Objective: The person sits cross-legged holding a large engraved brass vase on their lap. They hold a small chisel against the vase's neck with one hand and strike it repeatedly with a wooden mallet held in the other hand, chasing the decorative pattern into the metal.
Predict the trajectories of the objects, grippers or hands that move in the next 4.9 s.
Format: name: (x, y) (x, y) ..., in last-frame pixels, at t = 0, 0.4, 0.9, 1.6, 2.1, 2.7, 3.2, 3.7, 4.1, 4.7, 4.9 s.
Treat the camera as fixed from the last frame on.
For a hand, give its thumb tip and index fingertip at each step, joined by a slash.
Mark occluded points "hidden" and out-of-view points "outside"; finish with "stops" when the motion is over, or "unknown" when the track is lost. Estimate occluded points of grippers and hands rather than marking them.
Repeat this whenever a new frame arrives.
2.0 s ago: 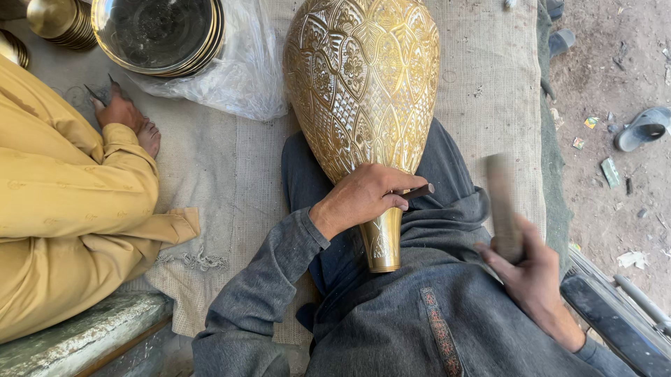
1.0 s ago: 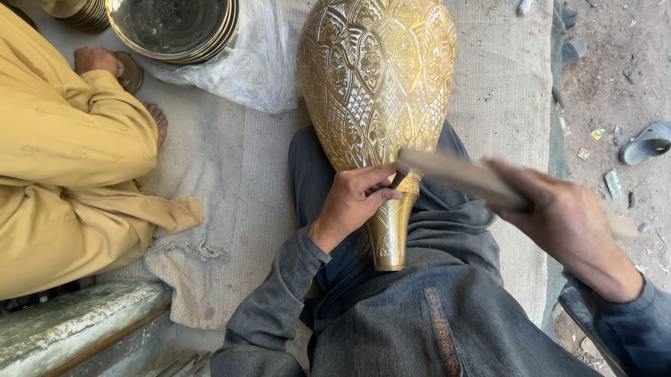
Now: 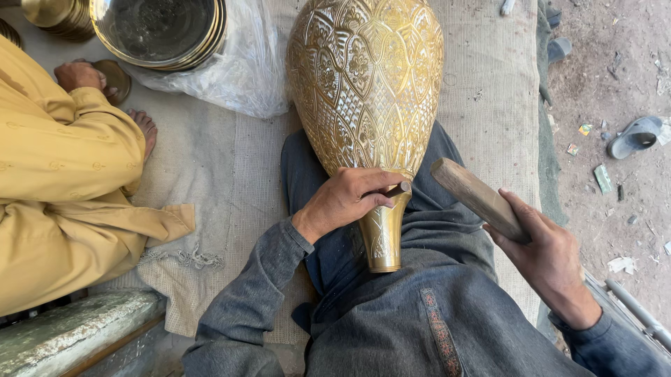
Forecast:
wooden mallet stick: (501, 214) (508, 201) (486, 152) (472, 145) (499, 146) (501, 139) (433, 169) (480, 145) (508, 165) (499, 211) (500, 225)
small metal chisel: (395, 192) (396, 194) (375, 181) (350, 191) (382, 184) (362, 182) (354, 206) (360, 192) (373, 183) (400, 186) (405, 193)
left hand: (393, 203)/(407, 179) (392, 203)/(409, 180) (384, 193)/(377, 167) (366, 190)/(350, 184) (390, 196)/(386, 168) (377, 191)/(363, 169) (367, 198)/(352, 193) (377, 194)/(358, 179) (384, 192)/(372, 168) (399, 200)/(405, 171) (400, 206)/(417, 181)
right hand: (487, 235)/(502, 191) (489, 223)/(505, 171) (470, 179)/(469, 119) (444, 157)/(378, 138) (482, 169)/(483, 107) (471, 169)/(429, 130) (422, 186)/(361, 157) (470, 176)/(440, 130) (494, 193)/(464, 142) (491, 242)/(499, 192) (486, 251)/(505, 211)

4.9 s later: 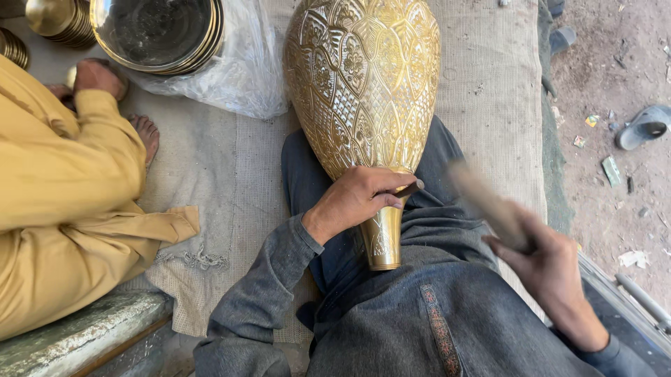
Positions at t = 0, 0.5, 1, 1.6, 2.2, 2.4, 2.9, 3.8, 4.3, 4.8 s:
engraved brass vase: (365, 105) (365, 105) (362, 103) (360, 103) (359, 110) (361, 110) (360, 116) stops
wooden mallet stick: (503, 220) (476, 226) (464, 211) (458, 205) (457, 208) (462, 210) (471, 214) (463, 199) (455, 192) (472, 205)
small metal chisel: (406, 191) (396, 195) (451, 248) (441, 249) (403, 245) (406, 244) (402, 245) (347, 203) (344, 203) (354, 203)
left hand: (401, 203)/(417, 178) (405, 209)/(410, 188) (449, 262)/(462, 237) (439, 263)/(455, 238) (409, 261)/(412, 235) (414, 259)/(415, 236) (415, 255)/(414, 235) (364, 203)/(348, 188) (364, 204)/(349, 190) (371, 202)/(359, 184)
right hand: (489, 247)/(508, 206) (462, 249)/(479, 221) (453, 227)/(475, 201) (440, 220)/(464, 198) (442, 222)/(464, 201) (448, 224)/(468, 205) (455, 222)/(465, 201) (452, 212)/(449, 166) (441, 204)/(436, 157) (451, 224)/(432, 174)

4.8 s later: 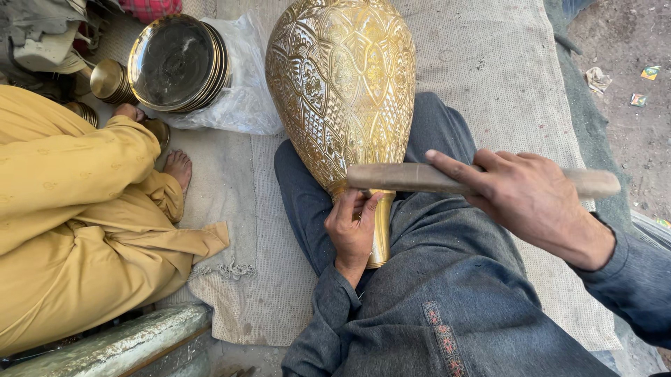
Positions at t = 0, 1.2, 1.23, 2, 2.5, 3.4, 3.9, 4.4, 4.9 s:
wooden mallet stick: (482, 180) (512, 204) (505, 211) (513, 209) (513, 201) (502, 190) (480, 167) (514, 179) (511, 185)
small metal chisel: (362, 198) (413, 189) (414, 188) (418, 187) (414, 186) (390, 188) (375, 191) (378, 194) (378, 196)
left hand: (380, 195)/(364, 178) (410, 200)/(426, 178) (411, 199)/(426, 179) (416, 199)/(431, 175) (413, 200)/(424, 176) (396, 201)/(393, 170) (387, 199)/(374, 176) (392, 200)/(374, 172) (387, 202)/(370, 180)
right hand: (465, 205)/(432, 154) (496, 229)/(524, 183) (494, 232)/(516, 188) (500, 235)/(518, 186) (499, 229)/(519, 180) (489, 214)/(489, 156) (481, 201)/(462, 133) (498, 198)/(465, 163) (493, 213)/(465, 164)

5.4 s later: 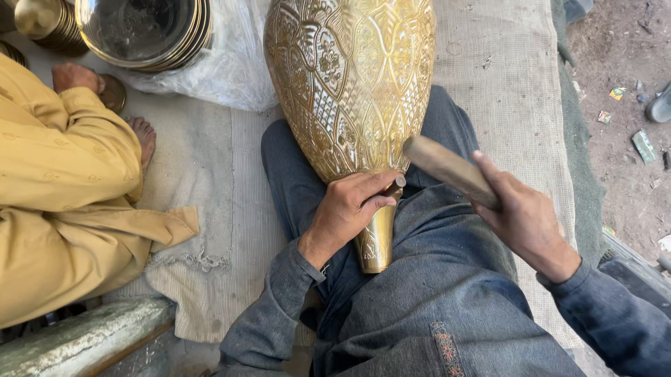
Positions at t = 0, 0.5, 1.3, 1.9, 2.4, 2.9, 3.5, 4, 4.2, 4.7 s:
wooden mallet stick: (482, 188) (497, 192) (502, 185) (512, 204) (499, 217) (510, 214) (511, 213) (504, 199) (506, 193) (497, 176)
small metal chisel: (393, 187) (393, 183) (371, 193) (387, 181) (403, 189) (406, 191) (402, 191) (390, 184) (391, 184) (376, 185)
left hand: (393, 202)/(398, 172) (396, 197)/(398, 166) (383, 199)/(368, 172) (396, 199)/(390, 166) (401, 206)/(411, 176) (403, 206)/(415, 178) (399, 207)/(409, 178) (394, 199)/(394, 167) (394, 200)/(393, 167) (387, 196)/(374, 166)
right hand: (474, 205)/(479, 150) (479, 212)/(493, 154) (482, 211)/(454, 156) (493, 229)/(488, 178) (482, 242)/(502, 190) (488, 234)/(519, 183) (490, 232)/(516, 180) (489, 219)/(506, 167) (488, 219)/(491, 169) (477, 203)/(464, 149)

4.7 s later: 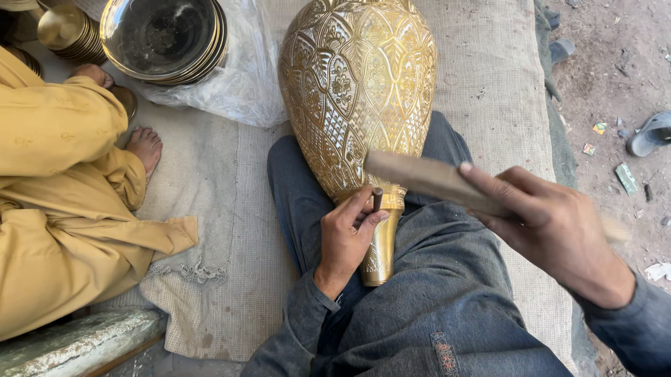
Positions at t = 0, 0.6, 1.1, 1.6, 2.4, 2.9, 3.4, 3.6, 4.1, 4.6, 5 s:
wooden mallet stick: (493, 195) (508, 205) (509, 201) (495, 203) (494, 193) (488, 198) (498, 232) (501, 228) (498, 229) (500, 218) (489, 209)
small metal chisel: (376, 201) (367, 212) (360, 208) (385, 203) (366, 210) (378, 204) (397, 209) (402, 210) (399, 211) (392, 210) (377, 206)
left hand: (387, 212)/(375, 183) (380, 213)/(366, 201) (375, 214)/(359, 195) (391, 217)/(390, 187) (380, 216)/(363, 194) (387, 216)/(378, 192) (399, 225)/(403, 194) (400, 227)/(405, 198) (397, 227)/(403, 194) (394, 226)/(394, 196) (384, 219)/(378, 188)
right hand: (474, 221)/(463, 169) (468, 222)/(426, 184) (475, 223)/(445, 175) (473, 213)/(488, 155) (458, 218)/(424, 169) (470, 223)/(459, 164) (482, 254)/(480, 207) (484, 249)/(494, 200) (483, 251)/(489, 204) (482, 239)/(498, 182) (471, 225)/(466, 176)

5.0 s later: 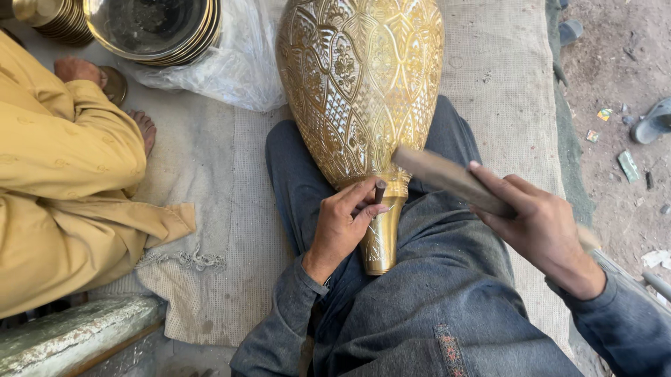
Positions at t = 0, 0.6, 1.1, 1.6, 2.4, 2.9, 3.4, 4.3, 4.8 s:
wooden mallet stick: (493, 197) (487, 173) (500, 174) (497, 167) (472, 142) (409, 134) (363, 137) (370, 131) (431, 114)
small metal chisel: (379, 194) (371, 191) (363, 200) (354, 203) (347, 198) (338, 195) (329, 197) (336, 201) (340, 197)
left hand: (386, 207)/(380, 176) (383, 203)/(374, 184) (377, 206)/(361, 186) (366, 205)/(351, 190) (361, 203)/(354, 184) (352, 198)/(336, 181) (345, 198)/(329, 186) (351, 201)/(334, 189) (353, 198)/(335, 182)
right hand: (474, 214)/(471, 163) (470, 200)/(449, 142) (462, 186)/(411, 160) (457, 199)/(416, 158) (461, 166)/(425, 126) (394, 151)/(351, 122) (333, 176)/(314, 158) (335, 159)/(333, 156) (402, 135)/(371, 112)

